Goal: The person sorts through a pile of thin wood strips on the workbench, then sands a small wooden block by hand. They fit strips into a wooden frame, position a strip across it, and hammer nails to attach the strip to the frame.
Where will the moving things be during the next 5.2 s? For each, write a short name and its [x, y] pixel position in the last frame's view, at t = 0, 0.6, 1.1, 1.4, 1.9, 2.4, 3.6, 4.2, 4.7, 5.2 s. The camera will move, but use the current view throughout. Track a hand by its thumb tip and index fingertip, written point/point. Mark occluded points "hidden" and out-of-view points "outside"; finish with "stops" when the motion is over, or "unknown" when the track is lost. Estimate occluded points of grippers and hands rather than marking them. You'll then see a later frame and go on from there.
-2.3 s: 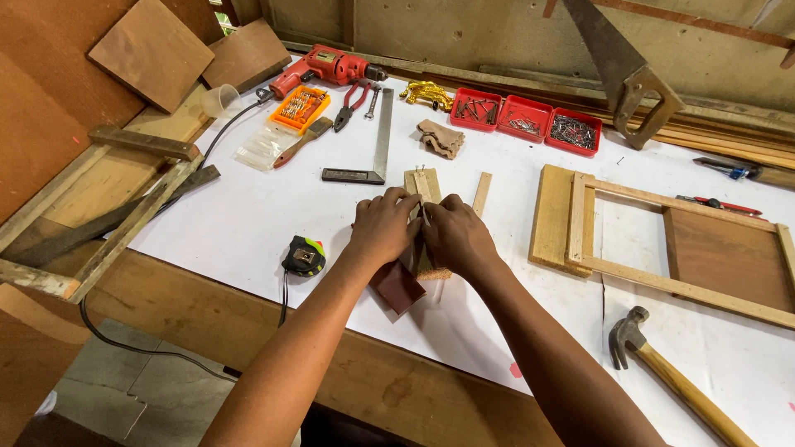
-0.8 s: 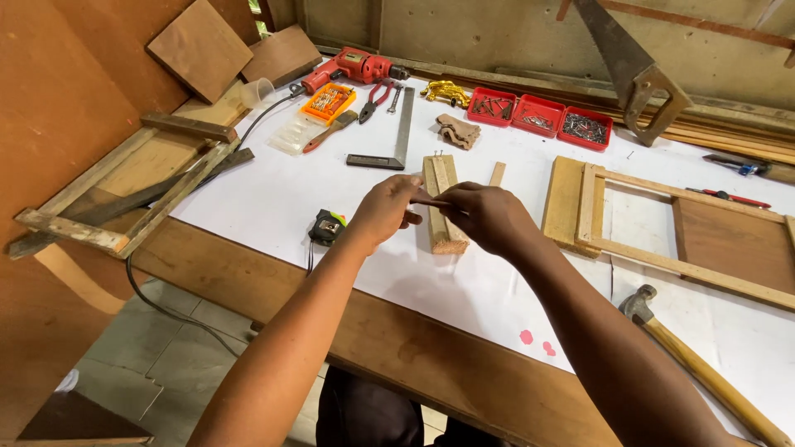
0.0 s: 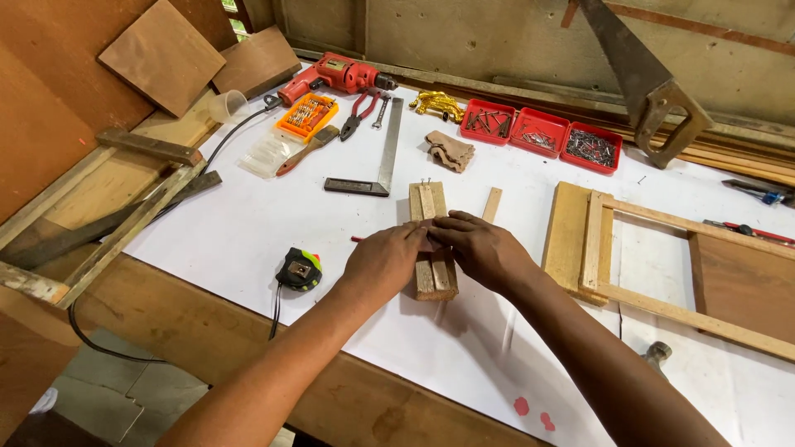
maroon sandpaper block: [430, 236] [428, 212] [436, 261] [437, 277] [433, 240] [428, 206] [437, 282] [432, 234] [427, 204] [430, 235]
left hand: [412, 244]/[422, 222] [413, 218]/[420, 205] [416, 266]/[428, 244] [416, 292]/[423, 272] [416, 244]/[420, 231] [411, 212]/[414, 206] [418, 296]/[422, 279] [414, 239]/[418, 228] [409, 211]/[411, 203] [412, 244]/[413, 231]
right hand: [446, 247]/[430, 227] [435, 223]/[426, 207] [456, 262]/[434, 249] [469, 283]/[440, 270] [450, 247]/[430, 231] [438, 221]/[421, 199] [472, 290]/[435, 275] [437, 245]/[427, 231] [431, 215]/[420, 195] [439, 246]/[427, 226]

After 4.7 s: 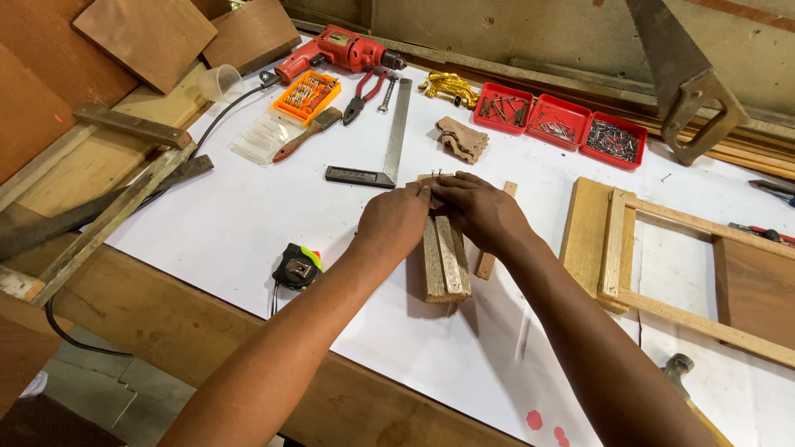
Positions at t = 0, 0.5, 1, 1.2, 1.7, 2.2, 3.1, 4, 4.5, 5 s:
maroon sandpaper block: [435, 199] [437, 233] [445, 279] [447, 283] [440, 223] [435, 193] [446, 268] [434, 192] [438, 216] [444, 266]
left hand: [416, 206]/[418, 197] [418, 242]/[420, 228] [425, 296]/[429, 270] [427, 297]/[428, 274] [418, 238]/[418, 229] [413, 206]/[415, 195] [421, 287]/[426, 264] [413, 205]/[413, 195] [418, 233]/[418, 216] [424, 288]/[424, 269]
right hand: [439, 210]/[428, 189] [447, 244]/[435, 222] [480, 290]/[445, 268] [481, 294]/[445, 276] [447, 235]/[438, 219] [444, 203]/[430, 188] [474, 278]/[448, 257] [440, 203]/[429, 187] [444, 229]/[434, 210] [479, 284]/[448, 259]

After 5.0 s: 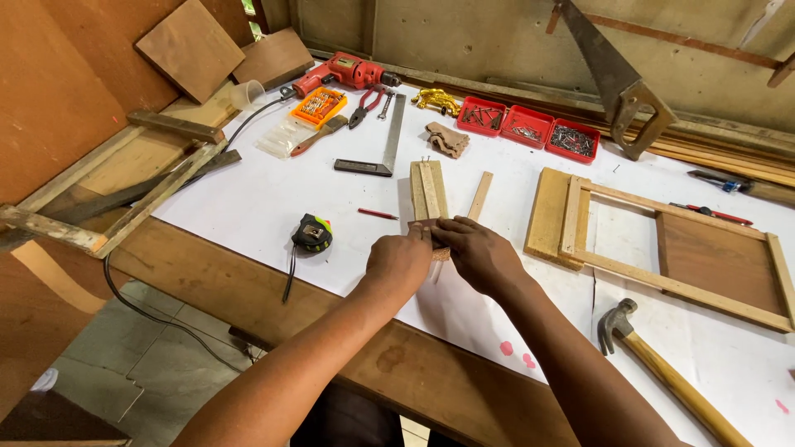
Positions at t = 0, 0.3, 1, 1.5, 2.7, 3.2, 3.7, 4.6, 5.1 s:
maroon sandpaper block: [430, 232] [432, 231] [425, 174] [427, 203] [422, 179] [444, 176] [504, 217] [491, 214] [491, 214]
left hand: [414, 252]/[414, 237] [413, 254]/[412, 239] [407, 186]/[404, 183] [409, 219]/[409, 212] [402, 194]/[405, 178] [435, 198]/[432, 170] [441, 220]/[434, 194] [429, 216]/[422, 196] [428, 215]/[418, 194]
right hand: [458, 243]/[433, 225] [457, 240]/[431, 227] [423, 178]/[418, 162] [432, 216]/[425, 197] [427, 192]/[419, 175] [465, 191]/[450, 169] [464, 229]/[462, 205] [422, 233]/[432, 212] [426, 231]/[430, 209]

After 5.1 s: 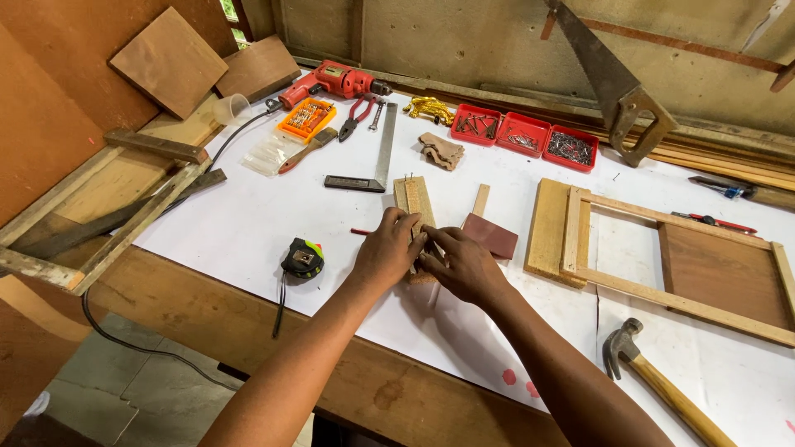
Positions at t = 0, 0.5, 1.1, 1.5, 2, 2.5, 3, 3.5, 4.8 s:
maroon sandpaper block: [491, 236] [491, 236] [488, 233] [453, 214] [413, 234] [408, 195] [414, 230] [417, 234] [418, 243]
left hand: [425, 238]/[414, 215] [429, 241]/[416, 211] [470, 238]/[475, 232] [440, 216]/[446, 208] [420, 259]/[405, 205] [429, 268]/[404, 198] [426, 265]/[401, 196] [431, 270]/[402, 193] [432, 271]/[408, 200]
right hand: [423, 257]/[427, 232] [427, 255]/[432, 226] [497, 251]/[496, 239] [462, 230]/[454, 214] [421, 255]/[411, 227] [420, 208]/[411, 193] [433, 241]/[418, 227] [435, 244]/[421, 235] [441, 247]/[423, 244]

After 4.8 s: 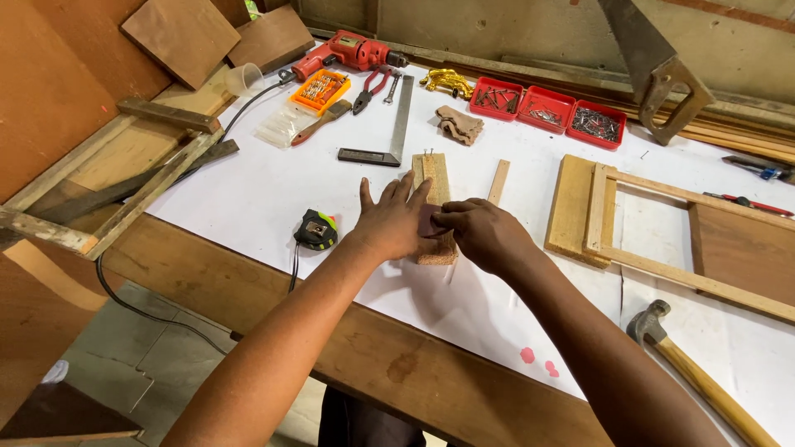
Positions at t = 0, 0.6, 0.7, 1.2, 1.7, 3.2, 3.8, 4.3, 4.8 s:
maroon sandpaper block: [432, 221] [426, 162] [427, 162] [439, 221] [428, 174] [424, 162] [439, 219] [439, 196] [430, 168]
left hand: [446, 250]/[424, 177] [454, 257]/[424, 167] [453, 258]/[424, 168] [454, 252]/[424, 175] [451, 260]/[428, 168] [455, 260]/[423, 168] [450, 246]/[428, 177] [449, 252]/[434, 171] [460, 261]/[437, 169]
right hand: [456, 226]/[437, 222] [437, 173]/[430, 160] [437, 172]/[430, 159] [461, 231]/[441, 224] [448, 181]/[433, 176] [448, 168]/[429, 164] [465, 225]/[437, 219] [459, 203]/[435, 200] [448, 174]/[436, 172]

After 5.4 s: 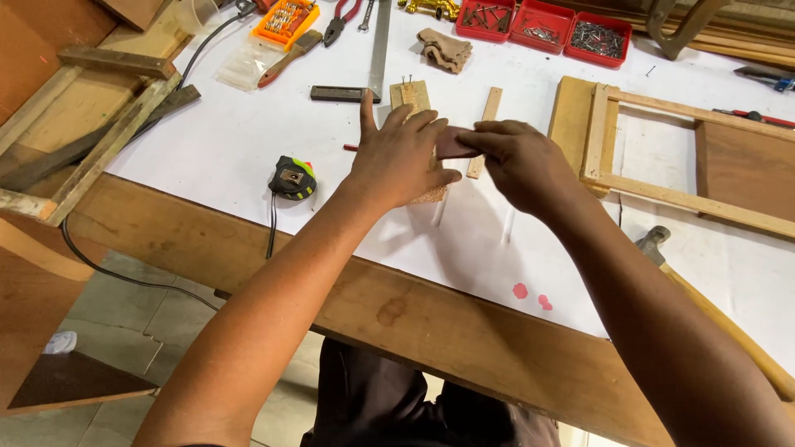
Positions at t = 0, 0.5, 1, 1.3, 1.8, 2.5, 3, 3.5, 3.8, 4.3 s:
maroon sandpaper block: [456, 143] [491, 116] [480, 126] [370, 111] [310, 141] stops
thin pale wood strip: [409, 98] [409, 98] [409, 98] [409, 98] [409, 98] [388, 111] [448, 96] [583, 138] [690, 175] [776, 172]
left hand: [455, 180]/[441, 120] [475, 122]/[488, 108] [465, 127]/[472, 123] [349, 121]/[353, 109] [263, 149]/[283, 141] [405, 128]/[402, 119] [431, 117]/[443, 84] [544, 119]/[543, 70] [627, 130]/[622, 119] [684, 154]/[680, 122]
right hand: [486, 154]/[459, 133] [508, 130]/[501, 108] [492, 152]/[479, 121] [377, 151]/[352, 115] [306, 160]/[301, 155] [416, 142]/[418, 127] [454, 124]/[467, 128] [540, 141]/[545, 123] [624, 169]/[629, 154] [679, 186]/[692, 168]

